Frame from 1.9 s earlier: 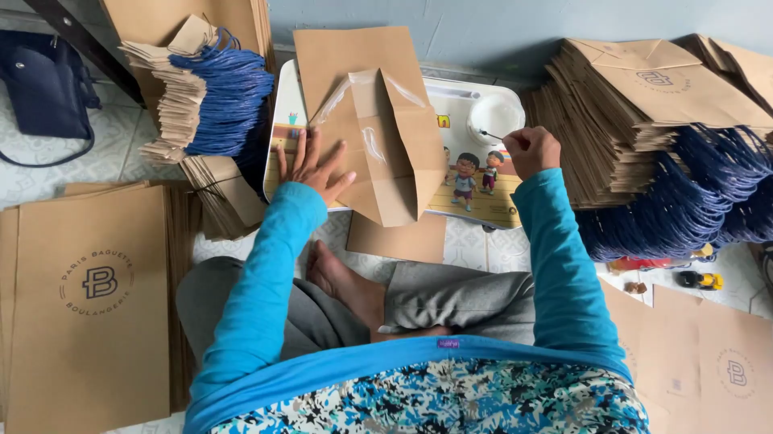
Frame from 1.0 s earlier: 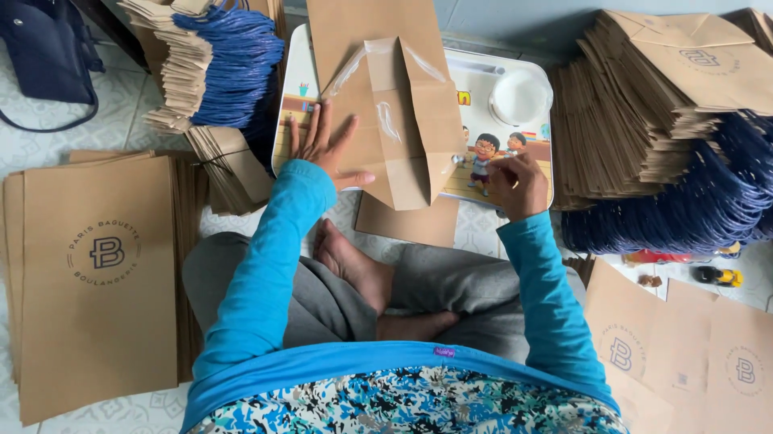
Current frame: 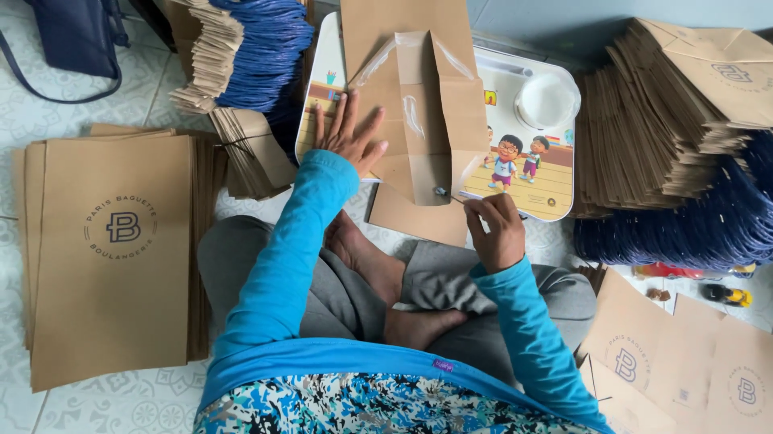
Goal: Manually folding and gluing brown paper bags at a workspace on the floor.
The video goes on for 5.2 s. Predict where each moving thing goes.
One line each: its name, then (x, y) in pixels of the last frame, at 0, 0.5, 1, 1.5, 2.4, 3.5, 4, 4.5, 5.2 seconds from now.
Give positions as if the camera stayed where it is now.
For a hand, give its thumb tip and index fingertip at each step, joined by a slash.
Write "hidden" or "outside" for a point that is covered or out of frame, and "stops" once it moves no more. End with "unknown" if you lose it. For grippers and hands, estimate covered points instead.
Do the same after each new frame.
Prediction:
small glue spoon: (458, 200) (451, 213) (414, 188) (408, 187) (396, 167) (568, 121) stops
brown paper bag with logo: (411, 94) (411, 94) (411, 93) (410, 93) (410, 91) (410, 109) stops
left hand: (384, 144)/(382, 109) (379, 141)/(382, 109) (374, 139)/(381, 110) (374, 140)/(380, 109) (372, 138)/(380, 109) (367, 111)/(354, 80) (370, 115)/(372, 90) (361, 117)/(381, 106) (366, 123)/(372, 113)
right hand: (470, 206)/(466, 203) (464, 222)/(461, 219) (436, 192)/(432, 185) (431, 187)/(429, 185) (416, 158)/(413, 159) (456, 108)/(461, 80) (464, 128)/(462, 95) (470, 125)/(446, 111) (385, 126)/(384, 102)

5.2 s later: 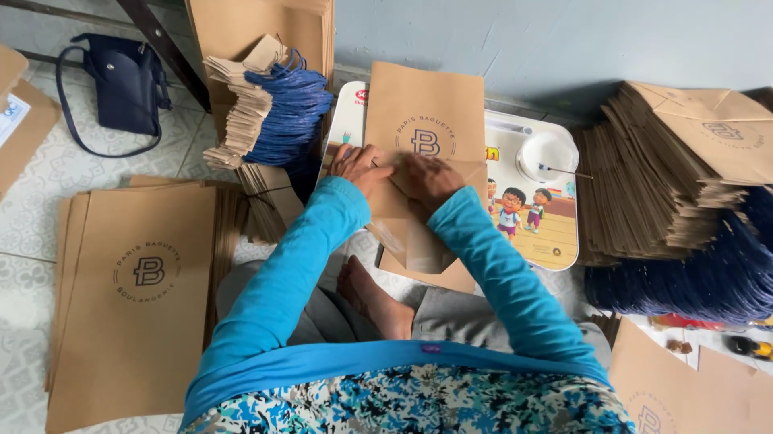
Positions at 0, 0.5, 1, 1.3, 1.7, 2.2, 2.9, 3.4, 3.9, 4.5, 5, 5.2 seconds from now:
brown paper bag with logo: (424, 163) (426, 164) (424, 156) (426, 159) (424, 152) (428, 148) (426, 149) (424, 145) (426, 143) (426, 144) (427, 141) (419, 141)
left hand: (383, 174)/(388, 165) (383, 200)/(393, 197) (378, 251)/(403, 194) (379, 233)/(391, 208) (398, 213)/(395, 175) (407, 206)/(415, 176) (406, 204)/(411, 175) (401, 209)/(403, 180) (361, 233)/(367, 203) (371, 215)/(362, 207) (411, 181)/(395, 152) (409, 184)/(401, 160)
right hand: (401, 177)/(399, 156) (461, 207)/(449, 193) (456, 258)/(445, 198) (453, 253)/(458, 212) (443, 222)/(465, 176) (443, 211)/(446, 183) (496, 247)/(495, 231) (410, 198)/(409, 173) (382, 211)/(410, 171) (468, 212)/(471, 181) (450, 194)/(475, 168) (442, 185)/(482, 151)

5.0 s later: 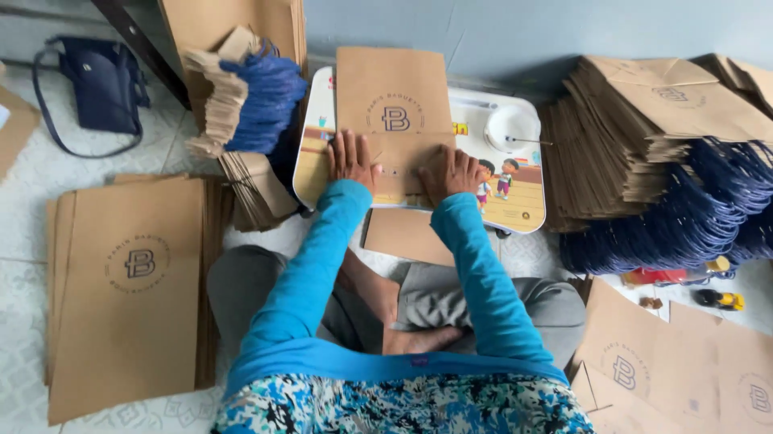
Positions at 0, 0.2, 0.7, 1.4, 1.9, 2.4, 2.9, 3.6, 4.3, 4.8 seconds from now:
brown paper bag with logo: (395, 125) (388, 126) (397, 186) (638, 342) (630, 350) (614, 348) stops
brown paper bag with logo: (130, 292) (130, 292) (130, 292) (130, 292) (130, 292) (130, 292) (130, 292) (130, 293) (47, 297) (348, 177)
left hand: (380, 165)/(362, 137) (379, 168)/(370, 146) (353, 229)/(320, 205) (572, 384)/(567, 347) (598, 405)/(586, 362) (559, 346)/(558, 309) (206, 307)/(180, 288) (81, 411)/(33, 430) (41, 355)/(23, 336) (418, 252)/(382, 196)
right hand: (421, 175)/(442, 147) (413, 166)/(448, 129) (440, 241)/(474, 203) (656, 418)/(730, 407) (642, 399)/(681, 397) (632, 356)/(671, 341) (304, 337)/(297, 300) (187, 330)/(162, 332) (151, 287)/(140, 284) unknown

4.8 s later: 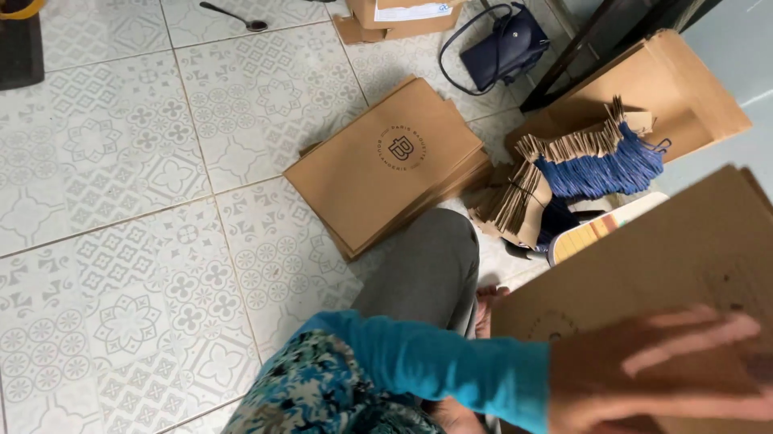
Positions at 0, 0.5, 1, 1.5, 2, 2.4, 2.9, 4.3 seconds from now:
brown paper bag with logo: (640, 301) (663, 407) (683, 433) (669, 417) (653, 408) (648, 424) outside (640, 417)
left hand: outside/(756, 389) outside outside outside outside outside outside outside

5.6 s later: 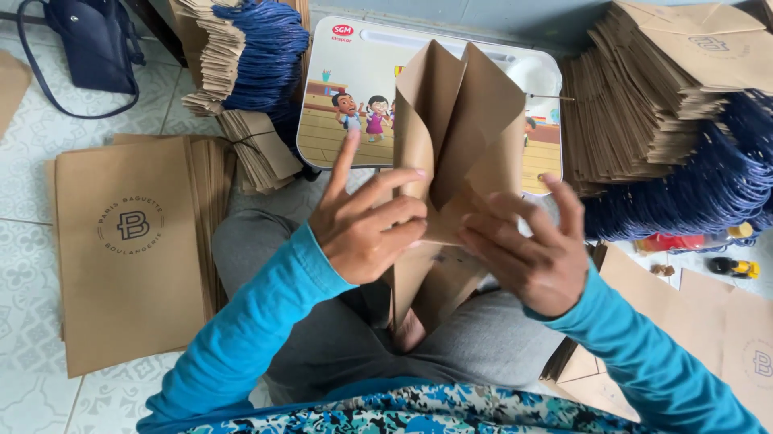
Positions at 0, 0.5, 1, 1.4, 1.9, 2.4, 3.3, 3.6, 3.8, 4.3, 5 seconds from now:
brown paper bag with logo: (453, 199) (446, 193) (439, 188) (442, 192) (462, 222) (501, 281) (492, 279) (478, 221) (461, 215) (468, 219) (436, 198)
left hand: (418, 223)/(413, 226) (441, 234)/(435, 244) (442, 244)/(449, 246) (456, 246)/(453, 238) (407, 169)/(406, 146) (464, 228)/(458, 221) (439, 208)/(446, 194) (500, 356)/(500, 218) (502, 325)/(488, 265) (444, 288)/(423, 278) (414, 260)/(413, 213)
right hand: (474, 239)/(460, 225) (488, 267)/(468, 225) (478, 229)/(465, 204) (473, 233)/(467, 223) (535, 257)/(517, 244) (508, 213)/(504, 187) (544, 193)/(534, 190) (534, 150)/(530, 154) (521, 149)/(528, 116) (525, 270)/(446, 268) (486, 228)/(461, 214)

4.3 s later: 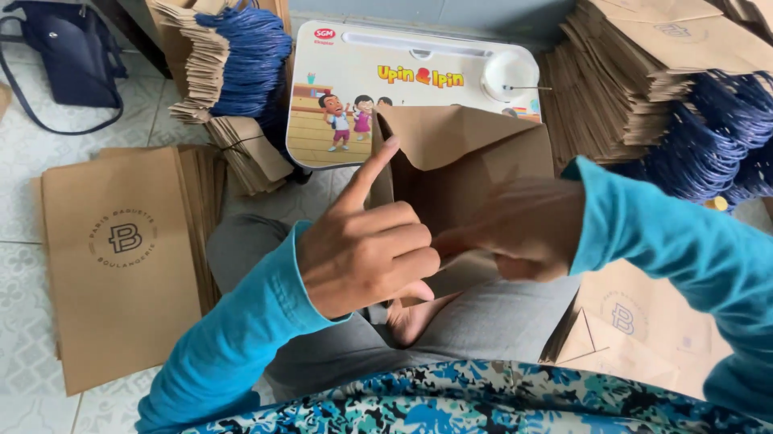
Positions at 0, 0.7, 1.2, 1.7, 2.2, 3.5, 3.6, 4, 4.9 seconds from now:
brown paper bag with logo: (453, 205) (421, 188) (421, 187) (423, 186) (420, 185) (420, 197) (420, 198) (409, 176) (429, 228)
left hand: (433, 271)/(412, 261) (403, 248)/(400, 203) (398, 246)/(402, 223) (392, 241)/(397, 225) (394, 227)/(397, 221) (421, 197)/(423, 197) (416, 204)/(417, 214) (460, 233)/(443, 216) (384, 183)/(391, 161)
right hand: (510, 253)/(435, 255) (472, 216)/(447, 203) (452, 251)/(436, 214) (458, 251)/(452, 222) (465, 239)/(460, 219) (461, 228)/(460, 198) (471, 230)/(458, 196) (455, 222)/(463, 209) (490, 318)/(473, 269)

